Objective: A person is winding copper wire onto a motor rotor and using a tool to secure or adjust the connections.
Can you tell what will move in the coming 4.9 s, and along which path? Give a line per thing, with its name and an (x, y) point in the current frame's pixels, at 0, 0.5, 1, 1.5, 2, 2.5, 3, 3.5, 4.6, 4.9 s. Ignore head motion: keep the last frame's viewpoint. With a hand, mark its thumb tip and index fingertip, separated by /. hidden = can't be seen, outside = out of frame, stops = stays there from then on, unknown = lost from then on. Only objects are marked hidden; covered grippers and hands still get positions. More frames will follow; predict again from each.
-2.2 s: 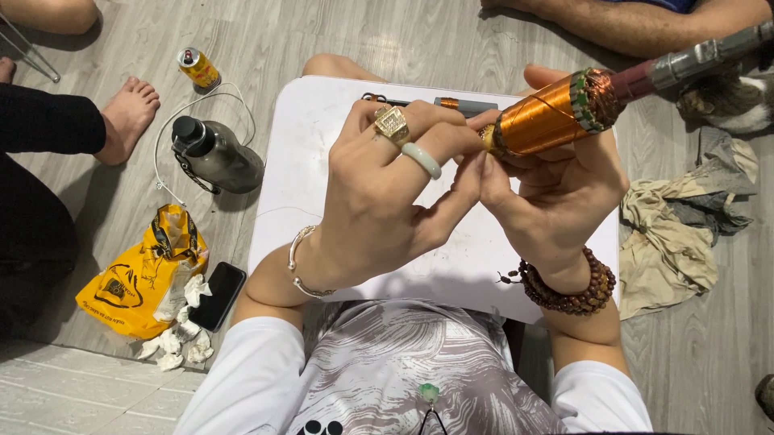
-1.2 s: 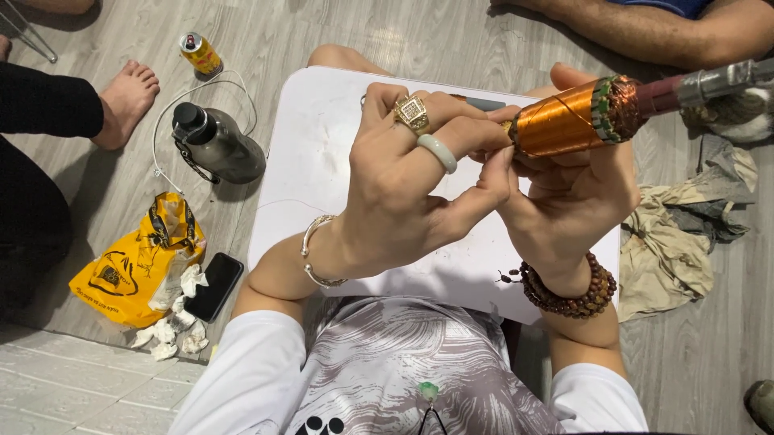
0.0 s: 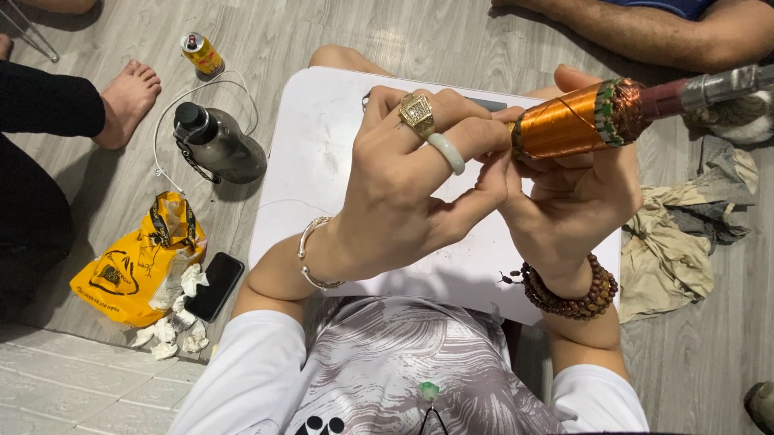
copper-wound motor rotor: (562, 124) (563, 123) (563, 116) (568, 123) (576, 126) (576, 114) (581, 109) (570, 108) (489, 64) (455, 75)
left hand: (506, 161)/(514, 136) (508, 155)/(514, 141) (508, 152)/(510, 125) (507, 157)/(508, 136) (517, 162)/(516, 135) (516, 159)/(520, 135) (520, 148)/(522, 128) (513, 157)/(519, 129) (415, 138)/(406, 126) (357, 116)/(344, 104)
right hand: (493, 157)/(571, 79) (494, 159)/(572, 83) (490, 155)/(569, 73) (500, 159)/(572, 81) (501, 163)/(582, 84) (503, 157)/(572, 76) (506, 150)/(577, 67) (507, 155)/(564, 73) (458, 109)/(472, 67) (425, 121)/(439, 78)

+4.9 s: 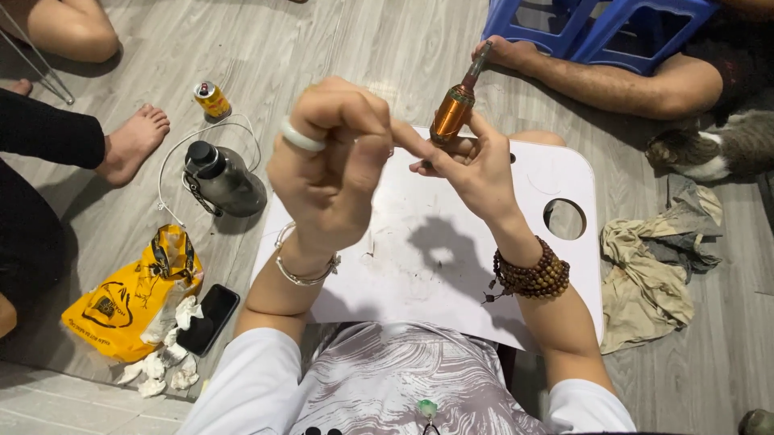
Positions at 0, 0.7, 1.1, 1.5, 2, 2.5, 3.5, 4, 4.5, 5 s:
copper-wound motor rotor: (451, 116) (536, 83) (515, 85) (479, 96) (460, 105) (456, 109) (522, 121) (484, 115) (481, 103) (516, 101)
left hand: (382, 138)/(373, 128) (404, 74)/(410, 61) (481, 128)/(489, 113) (459, 119)/(465, 110) (430, 116)/(434, 106) (370, 93)/(379, 84) (480, 191)/(479, 190) (307, 110)/(326, 91) (402, 99)/(404, 80) (465, 131)/(467, 122)
right hand: (426, 154)/(437, 119) (509, 115)/(515, 78) (494, 119)/(494, 80) (456, 133)/(455, 103) (440, 135)/(440, 106) (435, 136)/(440, 114) (484, 169)/(505, 104) (451, 159)/(469, 105) (452, 145)/(465, 100) (479, 136)/(499, 86)

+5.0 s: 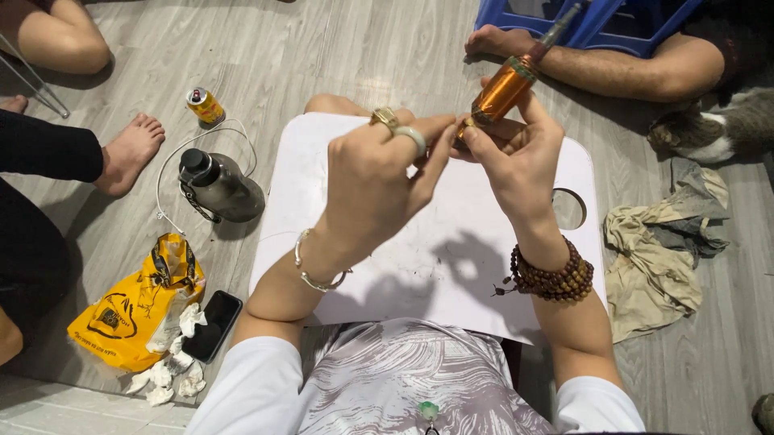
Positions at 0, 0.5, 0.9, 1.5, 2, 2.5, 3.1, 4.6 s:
copper-wound motor rotor: (502, 94) (535, 111) (532, 115) (535, 115) (534, 114) (530, 115) (528, 118) (526, 121)
left hand: (448, 131)/(449, 121) (460, 155)/(460, 144) (460, 157)/(458, 148) (459, 161)/(458, 151) (464, 166)/(464, 154) (469, 165)/(467, 149) (472, 158)/(483, 124) (473, 159)/(473, 136)
right hand: (466, 132)/(484, 80) (483, 156)/(520, 87) (482, 158)/(516, 91) (484, 160)/(518, 92) (483, 160)/(518, 90) (481, 162)/(515, 91) (477, 163)/(514, 95) (475, 164)/(515, 98)

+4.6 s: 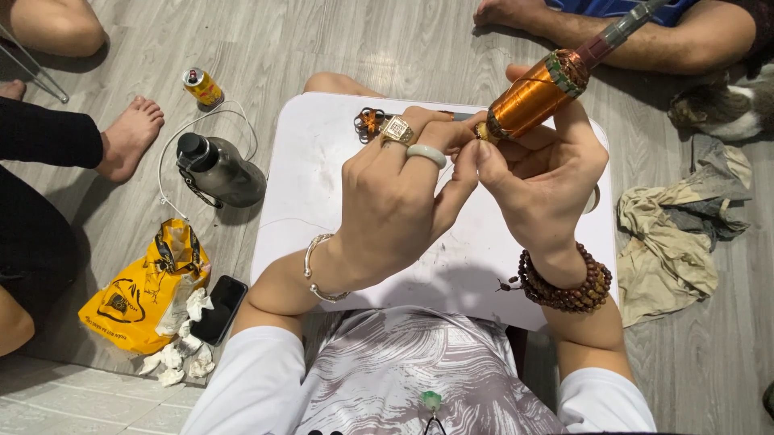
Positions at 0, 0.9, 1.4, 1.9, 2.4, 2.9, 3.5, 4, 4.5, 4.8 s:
copper-wound motor rotor: (530, 99) (521, 103) (526, 101) (522, 105) (521, 105) (521, 106) stops
right hand: (474, 147)/(517, 74) (465, 155)/(506, 79) (469, 152)/(511, 74) (465, 153)/(509, 78) (467, 153)/(510, 78) (464, 153)/(507, 79) stops

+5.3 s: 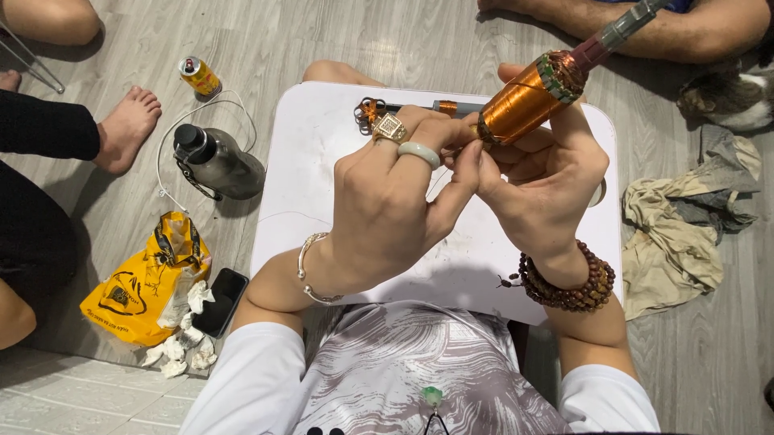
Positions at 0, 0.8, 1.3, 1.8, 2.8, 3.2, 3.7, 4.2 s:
copper-wound motor rotor: (522, 104) (534, 105) (534, 103) (541, 101) (532, 110) (548, 106) (527, 111) (540, 106)
left hand: (470, 145)/(464, 122) (484, 151)/(482, 127) (489, 147)/(487, 123) (488, 149)/(484, 125) (479, 147)/(474, 134) (477, 154)/(471, 131) (479, 142)/(473, 126) (483, 138)/(483, 121)
right hand: (464, 151)/(511, 75) (472, 154)/(522, 75) (472, 150)/(522, 75) (475, 153)/(526, 72) (476, 156)/(525, 78) (481, 151)/(540, 69) (473, 159)/(524, 74) (483, 153)/(535, 69)

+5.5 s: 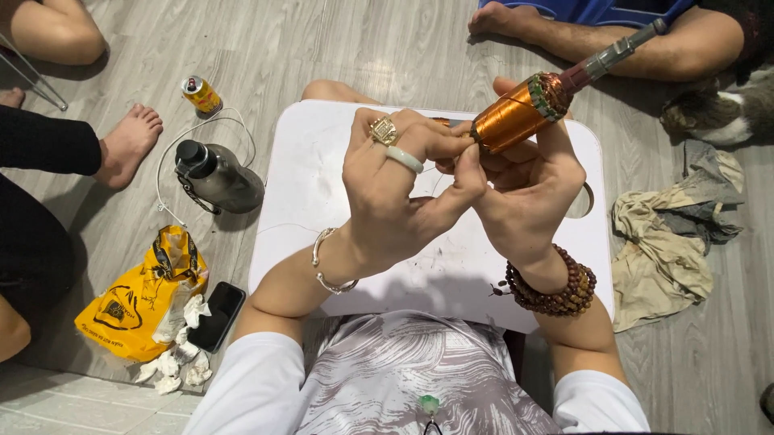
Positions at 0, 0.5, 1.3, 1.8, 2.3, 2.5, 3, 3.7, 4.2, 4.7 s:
copper-wound motor rotor: (513, 117) (514, 118) (478, 95) (422, 108) (415, 111) (423, 111) (477, 73) (459, 102) (461, 118) (462, 130)
left hand: (472, 152)/(463, 152) (475, 152)/(468, 155) (409, 124)/(403, 109) (338, 96)/(330, 88) (327, 117)/(321, 109) (287, 127)/(273, 127) (180, 34)/(225, 35) (437, 164)/(457, 121) (449, 173)/(461, 144) (449, 191)/(468, 147)
right hand: (462, 153)/(504, 86) (461, 154)/(506, 88) (442, 139)/(466, 73) (404, 147)/(410, 116) (399, 146)/(402, 115) (407, 143)/(410, 118) (446, 110)/(458, 75) (450, 162)/(471, 55) (457, 179)/(476, 63) (463, 199)/(482, 70)

